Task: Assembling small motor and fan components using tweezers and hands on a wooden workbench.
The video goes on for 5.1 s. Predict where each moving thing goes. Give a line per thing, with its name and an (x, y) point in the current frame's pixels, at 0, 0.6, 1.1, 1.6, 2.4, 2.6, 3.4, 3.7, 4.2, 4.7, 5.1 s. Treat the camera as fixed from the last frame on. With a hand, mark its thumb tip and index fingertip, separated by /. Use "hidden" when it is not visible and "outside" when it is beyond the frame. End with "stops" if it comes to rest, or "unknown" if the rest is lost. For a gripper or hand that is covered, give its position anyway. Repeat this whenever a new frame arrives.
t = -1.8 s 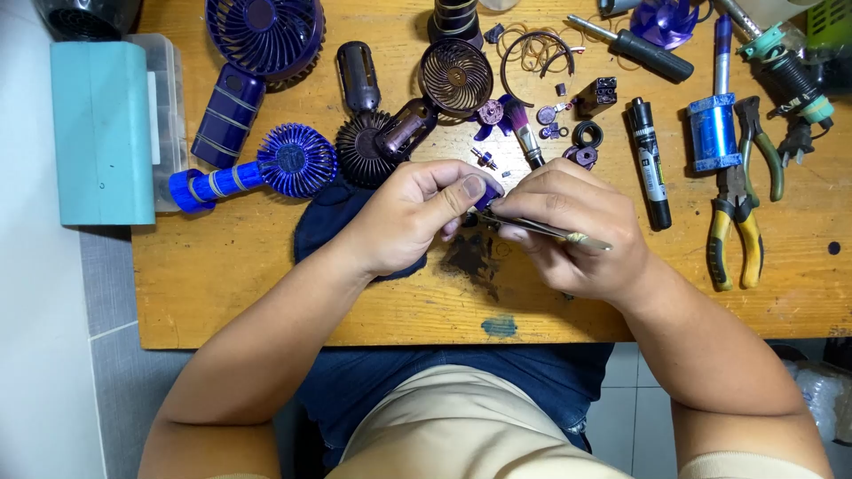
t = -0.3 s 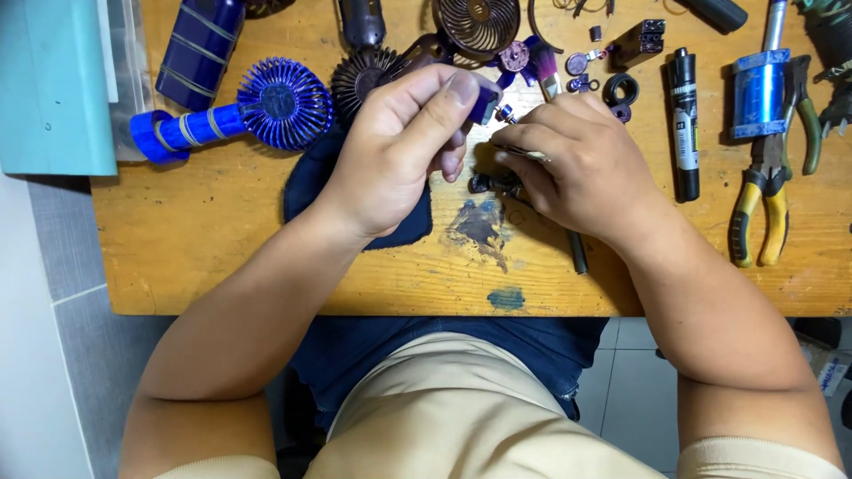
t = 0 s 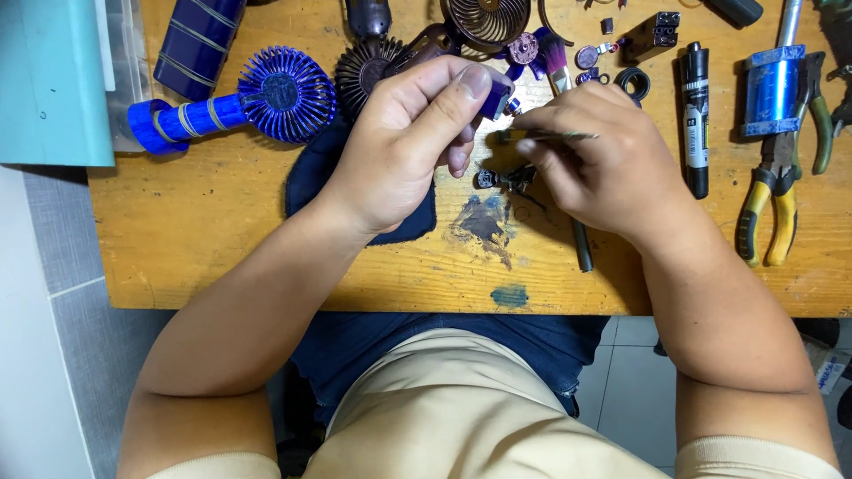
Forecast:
small blue motor housing: (495, 97) (507, 119) (515, 140) (519, 146) (514, 141) (515, 141) (516, 142) (517, 145) (522, 148) (518, 142) (527, 161)
metal tweezers: (549, 136) (635, 184) (597, 183) (600, 188) (611, 196) (609, 198) (605, 203) (605, 205) (596, 216) (641, 194) (608, 198)
left hand: (481, 80)/(501, 99) (496, 95)/(502, 134) (507, 127)/(528, 131) (515, 123)/(535, 133) (502, 121)/(533, 126) (501, 124)/(532, 128) (506, 127)/(529, 130) (507, 128)/(530, 133) (513, 134)/(539, 136) (504, 131)/(526, 128) (517, 148)/(540, 149)
right hand: (527, 142)/(520, 124) (588, 166)/(591, 142) (538, 167)/(552, 129) (556, 163)/(547, 141) (572, 174)/(561, 146) (568, 172)/(558, 147) (563, 174)/(552, 149) (562, 176)/(549, 151) (542, 185)/(533, 164) (589, 174)/(584, 149) (550, 184)/(553, 157)

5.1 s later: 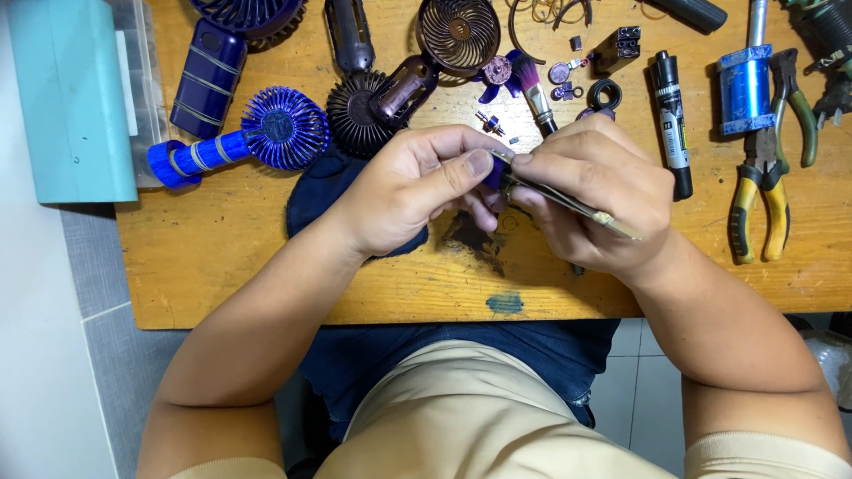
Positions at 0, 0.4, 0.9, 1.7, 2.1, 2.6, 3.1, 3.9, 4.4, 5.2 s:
small blue motor housing: (498, 173) (499, 168) (489, 152) (476, 149) (470, 148) (471, 152) (458, 134) (457, 150) (467, 147) (473, 140)
metal tweezers: (570, 202) (589, 207) (642, 194) (621, 189) (623, 185) (580, 196) (569, 120) (540, 263) stops
dark gray precision screwdriver: (576, 267) (576, 267) (576, 267) (576, 267) (576, 267) (576, 267) (576, 267) (576, 267) (555, 192) (632, 182)
left hand: (485, 163)/(512, 161) (485, 158)/(511, 157) (481, 149)/(496, 142) (449, 169)/(437, 168) (459, 125)/(483, 142) (459, 130)/(485, 151) (440, 116)/(472, 121) (447, 126)/(488, 138) (452, 127)/(486, 130) (453, 124)/(488, 129)
right hand: (516, 193)/(517, 168) (534, 187)/(537, 167) (593, 176)/(593, 146) (581, 178)/(580, 150) (584, 177)/(577, 145) (542, 194)/(537, 163) (572, 144)/(577, 125) (544, 212)/(580, 210) (558, 208)/(554, 181) (612, 143)/(543, 112)

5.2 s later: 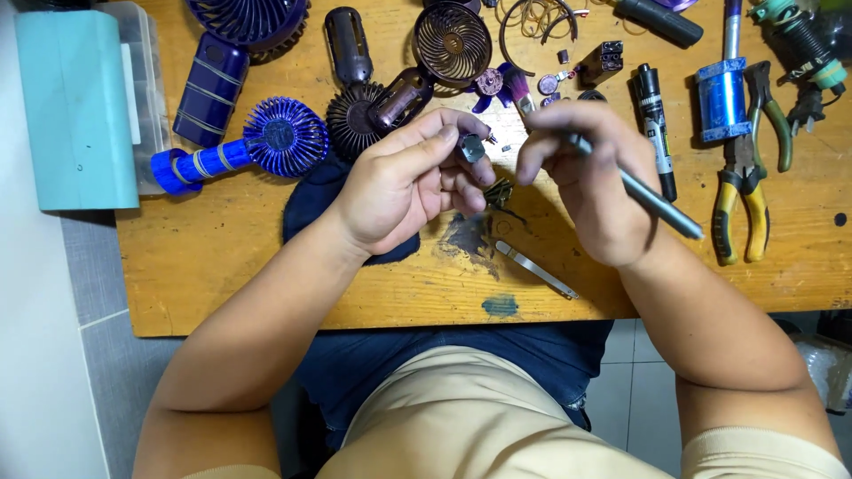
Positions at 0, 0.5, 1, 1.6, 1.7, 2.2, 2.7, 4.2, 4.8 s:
small blue motor housing: (470, 148) (479, 152) (481, 153) (481, 154) (482, 154) (482, 161) (478, 168) (477, 153) (461, 146)
dark gray precision screwdriver: (619, 176) (595, 201) (585, 204) (574, 208) (573, 209) (600, 207) (584, 215) (660, 180) (602, 114)
left hand: (451, 132)/(484, 137) (460, 146)/(487, 139) (463, 148)/(488, 139) (466, 146)/(491, 140) (465, 146)/(490, 141) (466, 149)/(491, 145) (464, 148)/(493, 154) (459, 145)/(486, 138) (448, 127)/(475, 126)
right hand: (601, 148)/(536, 120) (523, 182)/(529, 171) (518, 195)/(514, 161) (513, 198)/(512, 161) (511, 198)/(512, 161) (522, 199)/(513, 168) (518, 196)/(514, 178) (605, 169)/(562, 162) (618, 178)/(587, 179)

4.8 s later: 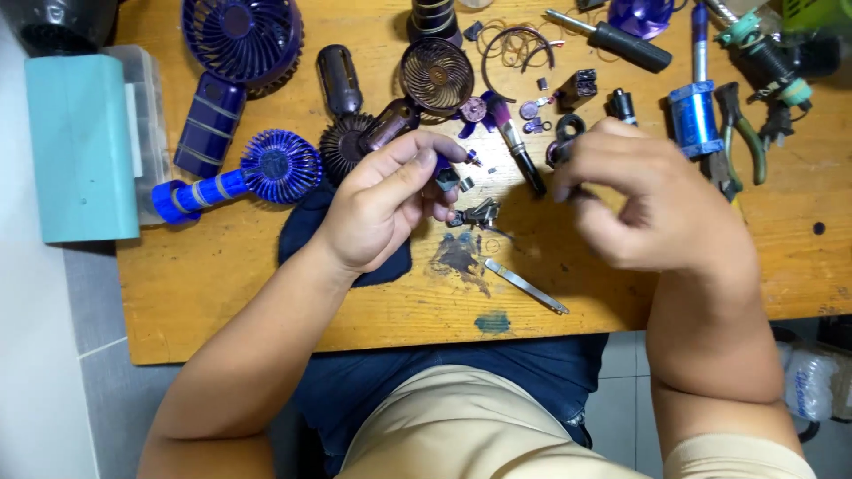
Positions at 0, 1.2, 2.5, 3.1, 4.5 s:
small blue motor housing: (445, 174) (449, 173) (427, 153) (439, 166) (426, 208)
metal tweezers: (524, 285) (502, 295) (561, 165) (483, 163) hidden
dark gray precision screwdriver: (566, 149) (531, 233) stops
small dark curved magnet: hidden hidden (490, 172) hidden (442, 185)
left hand: (432, 158)/(458, 156) (432, 162)/(459, 155) (410, 142)/(442, 137) (422, 147)/(456, 152) (437, 229)/(417, 188)
right hand: (593, 201)/(565, 202) (519, 321)/(493, 306) (538, 159)/(557, 159) (461, 170)/(476, 163) (545, 174)/(549, 160)

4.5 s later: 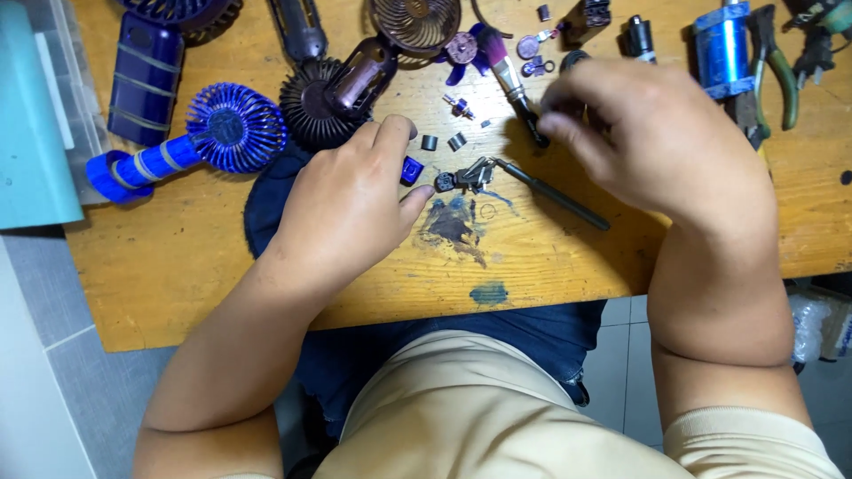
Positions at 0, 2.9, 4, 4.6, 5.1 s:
small blue motor housing: (411, 170) (439, 143) (436, 137) (460, 144) (478, 159)
tan rubber band: hidden outside (546, 118) (513, 138) (497, 156)
left hand: (425, 194)/(399, 147) (448, 153)/(443, 121) (452, 153)/(445, 114) (466, 165)/(468, 124) (474, 184)/(483, 143)
right hand: (547, 125)/(552, 108) outside (562, 144)/(493, 138) (475, 174)/(484, 108) (473, 184)/(484, 137)

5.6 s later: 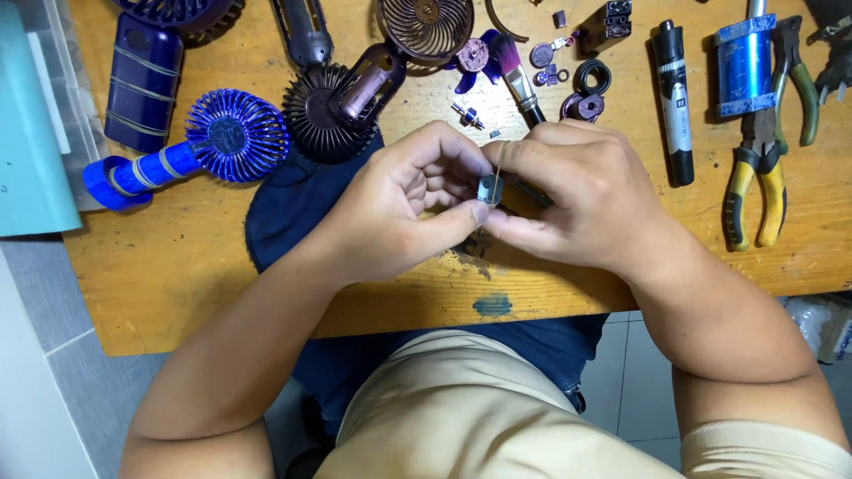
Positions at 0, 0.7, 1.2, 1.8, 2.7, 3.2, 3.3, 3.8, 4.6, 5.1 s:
small blue motor housing: (490, 189) (497, 193) (485, 188) (461, 163) (448, 151) (456, 168) (460, 172) (474, 194) (485, 198) (475, 187)
tan rubber band: (498, 173) (497, 194) (483, 188) (475, 210) (465, 188) (459, 189) (462, 191) (487, 184) (486, 195) hidden
left hand: (484, 210)/(483, 176) (487, 216)/(514, 166) (486, 221)/(499, 164) (459, 184)/(469, 137) (437, 150)/(436, 136) (442, 161)/(448, 159) (444, 165)/(457, 168) (462, 195)/(487, 178) (487, 220)/(512, 169) (472, 208)/(488, 148)
right hand: (473, 204)/(484, 158) (496, 202)/(534, 193) (487, 203)/(520, 200) (486, 232)/(495, 223) (478, 208)/(482, 223) (467, 199)/(478, 219) (469, 195)/(483, 215) (494, 177)/(503, 195) (513, 144)/(516, 172) (506, 145)/(501, 175)

